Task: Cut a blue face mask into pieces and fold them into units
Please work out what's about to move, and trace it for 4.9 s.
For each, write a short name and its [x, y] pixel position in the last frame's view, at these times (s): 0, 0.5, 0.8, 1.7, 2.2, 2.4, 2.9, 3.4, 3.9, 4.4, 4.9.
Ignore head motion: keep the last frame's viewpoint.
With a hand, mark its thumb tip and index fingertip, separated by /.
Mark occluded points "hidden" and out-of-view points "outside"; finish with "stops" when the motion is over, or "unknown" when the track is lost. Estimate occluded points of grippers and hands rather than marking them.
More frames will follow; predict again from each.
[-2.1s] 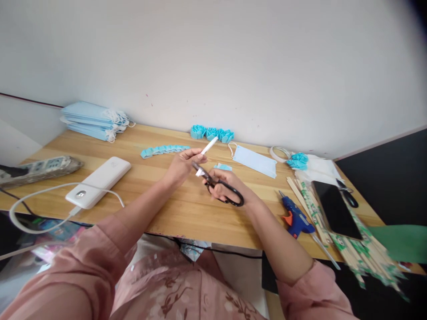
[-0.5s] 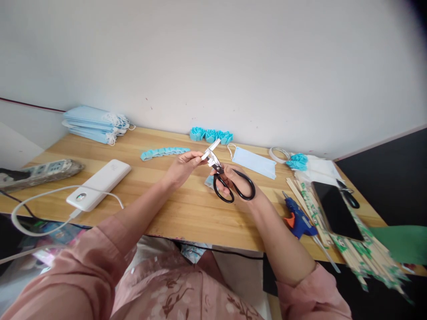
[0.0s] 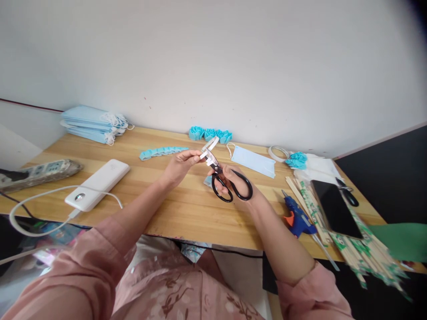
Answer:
right hand: [224, 167]/[209, 175] [226, 166]/[210, 174] [224, 171]/[209, 179] [221, 172]/[208, 178] [234, 178]/[211, 181] [236, 176]/[211, 181] [222, 172]/[208, 178] [220, 171]/[208, 176] [219, 169]/[208, 175] [220, 168]/[205, 176] [222, 167]/[204, 175]

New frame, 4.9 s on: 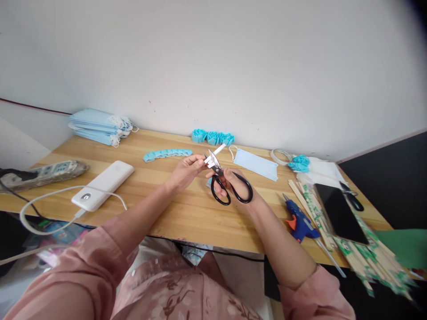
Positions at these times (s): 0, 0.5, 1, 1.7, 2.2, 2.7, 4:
thin white tape roll: [216, 152] [217, 151] [213, 152] [208, 151] [210, 151] [212, 153] [214, 150]
left hand: [204, 161]/[206, 162] [205, 161]/[207, 161] [205, 160]/[204, 161] [199, 154]/[196, 163] [202, 158]/[199, 163] [203, 160]/[200, 166] [204, 161]/[201, 165]
right hand: [225, 169]/[207, 177] [225, 168]/[208, 178] [216, 181]/[203, 187] [226, 177]/[211, 184] [220, 175]/[208, 182] stops

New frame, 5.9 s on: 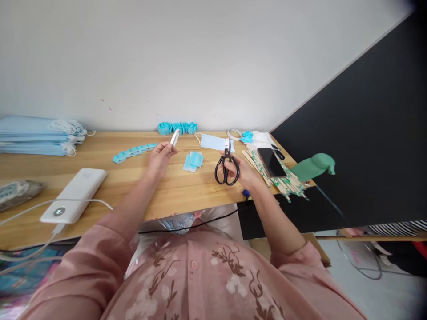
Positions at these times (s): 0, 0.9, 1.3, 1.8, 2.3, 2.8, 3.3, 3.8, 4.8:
black-handled scissors: [227, 164] [215, 186] [219, 188] stops
thin white tape roll: [174, 139] [186, 149] [188, 151] [189, 156] [223, 153] [228, 157] stops
blue and white mask piece: [194, 160] [194, 160] [194, 160] [194, 160] [194, 160] [194, 160] [194, 160] [194, 157] [187, 151]
left hand: [172, 145]/[171, 147] [176, 145]/[174, 156] [178, 145]/[174, 156] [180, 148]/[177, 159] [181, 149]/[184, 154] [180, 150]/[182, 154] [197, 169]/[198, 172] [194, 178]/[197, 177] [184, 151]/[182, 147]
right hand: [222, 163]/[218, 155] [215, 188]/[213, 186] [226, 188]/[227, 187] [199, 151]/[192, 156] [221, 162]/[220, 165] [230, 169]/[227, 172] [210, 167]/[207, 169] [202, 160]/[200, 165] [214, 178]/[211, 170]

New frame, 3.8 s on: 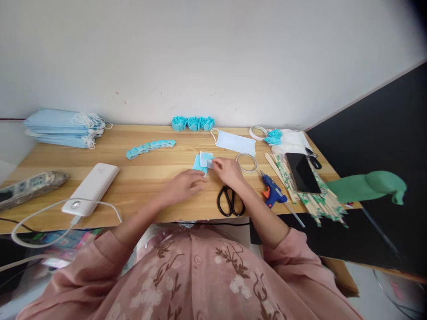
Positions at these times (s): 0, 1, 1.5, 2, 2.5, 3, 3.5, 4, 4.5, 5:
black-handled scissors: [230, 199] [230, 199] [233, 181] [240, 178] stops
blue and white mask piece: [206, 159] [199, 152] [205, 159] [201, 162] [197, 154] [198, 157] [198, 158] [199, 157] [201, 151] [199, 153]
left hand: [203, 185]/[206, 184] [195, 153]/[194, 147] [199, 156]/[198, 145] [201, 155]/[197, 143] [199, 154]/[199, 155] [199, 156]/[200, 158] [199, 151]/[201, 162] [203, 163]/[202, 155] [198, 153]/[196, 146] [199, 155]/[198, 160]
right hand: [214, 163]/[213, 168] [227, 188]/[224, 177] [227, 166]/[224, 158] [204, 160]/[200, 151] [208, 153]/[206, 141] [208, 159]/[205, 154] [204, 159]/[205, 161] [206, 158]/[206, 143] [205, 160]/[204, 145] [204, 158]/[203, 145]

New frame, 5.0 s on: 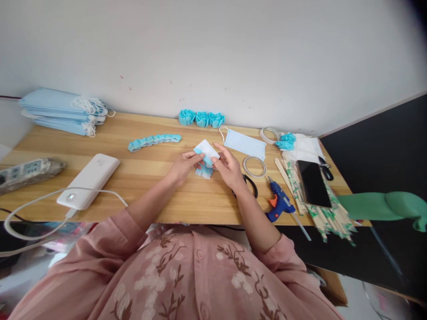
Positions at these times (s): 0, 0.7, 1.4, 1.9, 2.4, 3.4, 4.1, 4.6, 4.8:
blue and white mask piece: [206, 152] [202, 150] [206, 151] [207, 153] [206, 154] [211, 159] stops
right hand: [211, 159]/[211, 144] [211, 161]/[204, 157] [213, 157]/[214, 159] [214, 158]/[214, 159] [213, 158]/[215, 145] [214, 157]/[213, 154] [213, 161]/[211, 155] [211, 161]/[209, 157] [216, 157]/[213, 153]

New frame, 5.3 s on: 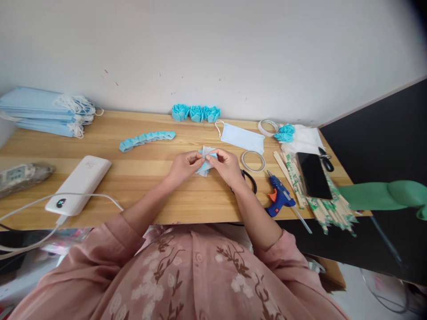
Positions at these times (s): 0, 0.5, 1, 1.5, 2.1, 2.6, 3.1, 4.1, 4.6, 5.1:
right hand: [206, 157]/[207, 161] [209, 155]/[209, 155] [208, 159]/[203, 161] [209, 154]/[209, 148] [208, 156]/[209, 157] [210, 158]/[205, 158] [209, 159]/[204, 160] [208, 154]/[205, 160] [207, 156]/[212, 163] [210, 154]/[213, 161]

